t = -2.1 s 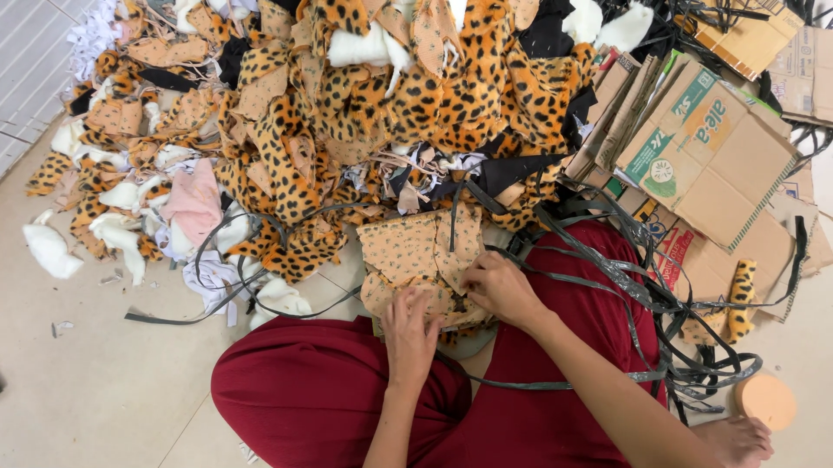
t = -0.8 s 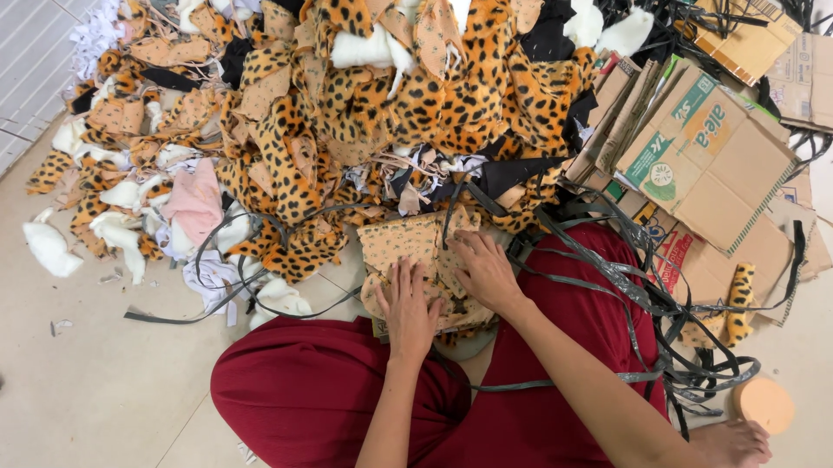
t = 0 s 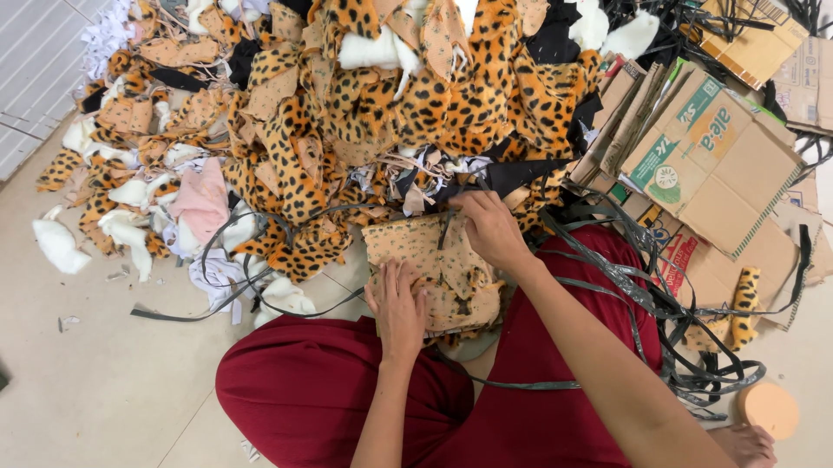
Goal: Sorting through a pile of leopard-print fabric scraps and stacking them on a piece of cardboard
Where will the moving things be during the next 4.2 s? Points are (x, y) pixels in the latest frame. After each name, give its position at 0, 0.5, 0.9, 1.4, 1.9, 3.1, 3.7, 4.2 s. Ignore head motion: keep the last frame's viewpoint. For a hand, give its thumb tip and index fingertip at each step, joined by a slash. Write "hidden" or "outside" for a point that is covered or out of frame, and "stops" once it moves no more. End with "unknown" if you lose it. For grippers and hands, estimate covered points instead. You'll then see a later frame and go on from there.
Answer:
tan-backed leopard fabric scrap: (442, 36) (442, 36) (442, 36) (442, 36) (442, 36) (442, 36) (451, 20) (543, 1)
left hand: (423, 291)/(408, 266) (415, 288)/(404, 264) (420, 301)/(408, 273) (420, 297)/(409, 273) (408, 289)/(400, 272) (418, 243)/(411, 227) (459, 80)/(438, 63) (490, 90)/(468, 86)
right hand: (473, 218)/(453, 204) (463, 242)/(453, 228) (461, 307)/(450, 267) (463, 303)/(451, 271) (470, 283)/(460, 269) (452, 211)/(446, 202) (474, 18)/(477, 23) outside

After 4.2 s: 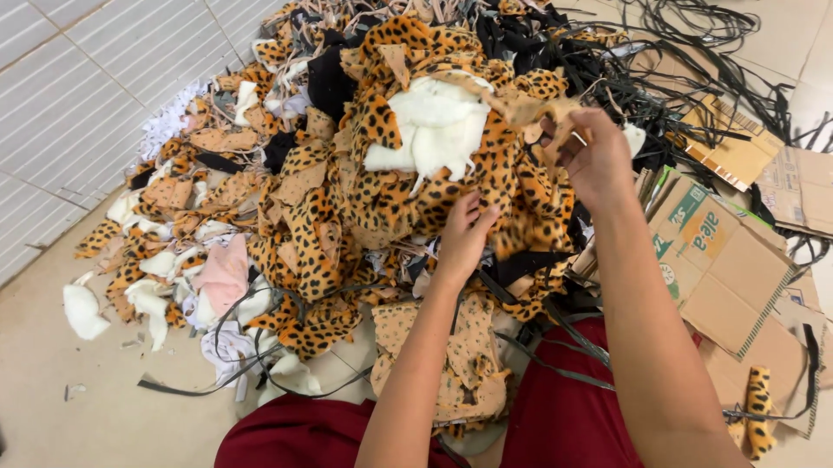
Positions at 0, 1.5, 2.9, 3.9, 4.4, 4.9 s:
large leopard-print fabric scrap: hidden (434, 217) (451, 371) (404, 376) (414, 356) (482, 445)
left hand: (499, 203)/(479, 193) (440, 245)/(417, 213) (419, 395)/(417, 382) (411, 424)/(413, 416) (360, 388)/(357, 379) (479, 450)/(447, 333)
right hand: (576, 114)/(571, 115) (441, 210)/(440, 208) (476, 335)/(472, 337) (389, 313)/(391, 309) (468, 335)/(454, 332) (477, 458)/outside

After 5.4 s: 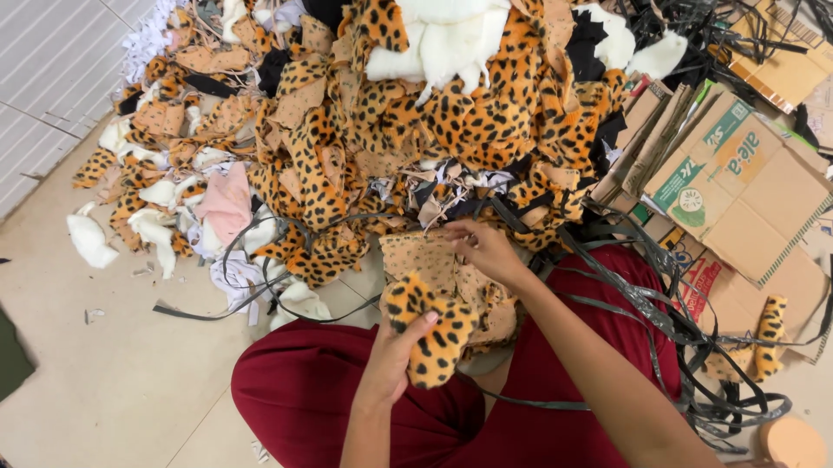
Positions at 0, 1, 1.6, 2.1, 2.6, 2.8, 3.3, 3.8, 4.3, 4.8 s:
large leopard-print fabric scrap: (432, 330) (448, 283) (436, 255) stops
left hand: (437, 317)/(428, 297) (418, 267)/(406, 266) (395, 262)/(391, 242) (385, 273)/(378, 258) (447, 276)/(451, 245) (453, 277)/(451, 246) (480, 275)/(473, 240) (489, 272)/(477, 236) stops
right hand: (452, 242)/(443, 230) (469, 278)/(464, 281) (470, 243)/(472, 230) (463, 243)/(464, 229) (489, 233)/(494, 214) (496, 236)/(496, 214) (516, 228)/(519, 215) (495, 233)/(494, 224) (507, 232)/(511, 224) (493, 231)/(509, 226)

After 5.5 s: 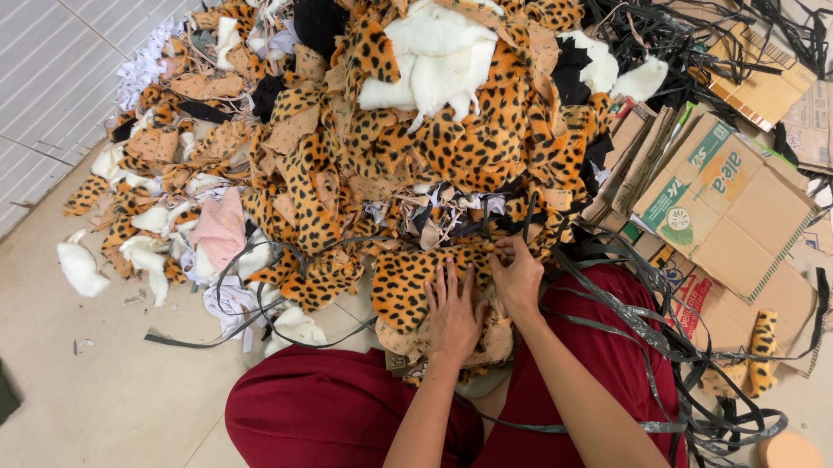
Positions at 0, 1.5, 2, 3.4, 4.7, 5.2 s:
small leopard-print fabric scrap: hidden (460, 163) (454, 327) (469, 298) stops
rectangular leopard-print fabric scrap: hidden hidden hidden (448, 148) (458, 151) (475, 151)
left hand: (487, 297)/(471, 264) (398, 165)/(445, 147) (437, 325)/(436, 317) (476, 324)/(478, 296) (455, 208)/(444, 196) (449, 194)/(456, 189)
right hand: (491, 256)/(500, 246) (504, 159)/(485, 148) (477, 325)/(480, 312) (503, 280)/(502, 266) (481, 141)/(488, 130) (488, 152)/(484, 148)

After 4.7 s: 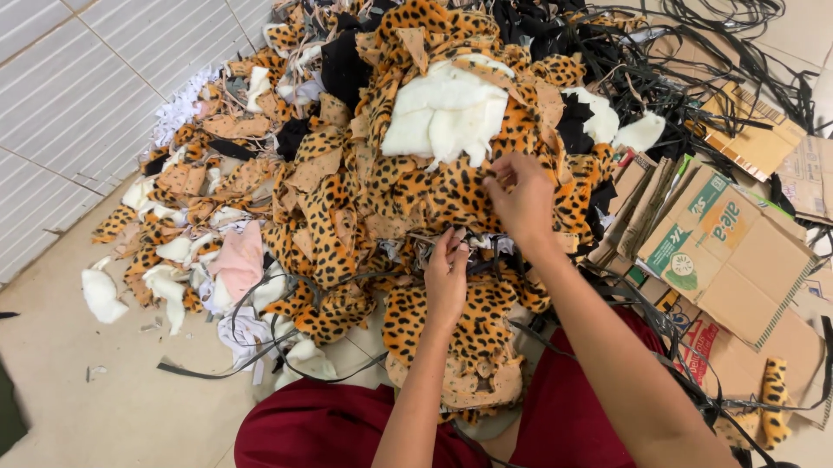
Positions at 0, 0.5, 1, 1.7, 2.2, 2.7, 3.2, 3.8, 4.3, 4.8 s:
rectangular leopard-print fabric scrap: (466, 190) (482, 191) (464, 326) (463, 366) (465, 365) (463, 351) (457, 356) stops
narrow leopard-print fabric scrap: hidden hidden hidden hidden hidden hidden (431, 198) (432, 208) (457, 299) (454, 382)
left hand: (463, 244)/(453, 231) (458, 231)/(464, 226) (437, 326)/(424, 309) (431, 374)/(426, 357) (431, 375)/(422, 356) (473, 382)/(472, 366) (450, 279)/(442, 262) (420, 234)/(429, 230) (461, 291)/(466, 280) (448, 391)/(439, 372)
right hand: (488, 182)/(494, 173) (495, 193)/(491, 189) (498, 340)/(492, 328) (502, 363)/(500, 351) (512, 356)/(510, 343) (502, 359)/(496, 354) (439, 203)/(430, 193) (452, 200)/(442, 193) (475, 315)/(481, 285) (484, 368)/(482, 342)

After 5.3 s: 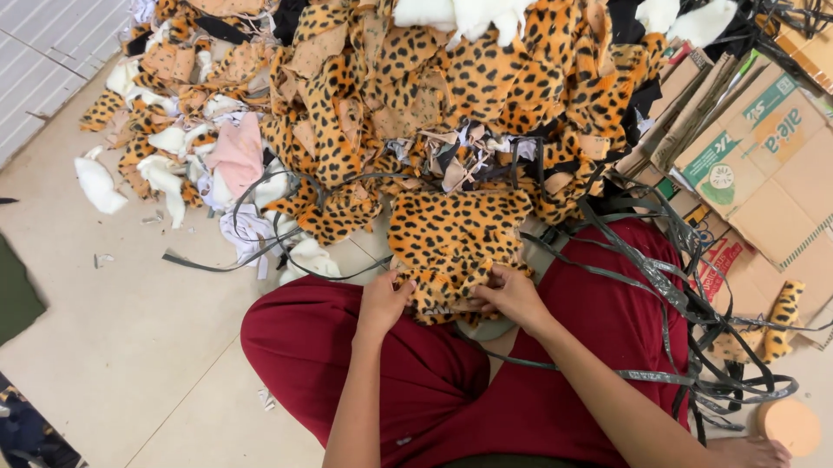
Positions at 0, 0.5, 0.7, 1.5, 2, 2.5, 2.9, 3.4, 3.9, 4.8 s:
tapered leopard-print fabric strip: hidden hidden hidden hidden hidden (428, 107) (421, 130) (375, 18) (473, 200) (473, 289)
left hand: (416, 285)/(410, 288) (408, 289)/(421, 275) (416, 290)/(423, 277) (407, 283)/(397, 276) (434, 294)/(431, 284) (447, 215)/(444, 209) (437, 196)/(432, 189) (430, 183)/(409, 172) (436, 210)/(428, 226) (449, 300)/(442, 302)
right hand: (469, 289)/(475, 287) (476, 288)/(483, 294) (478, 288)/(481, 295) (477, 283)/(476, 290) (465, 290)/(467, 284) (432, 105)/(425, 100) (443, 88)/(434, 81) (404, 30)/(406, 17) (482, 176)/(473, 179) (515, 289)/(516, 270)

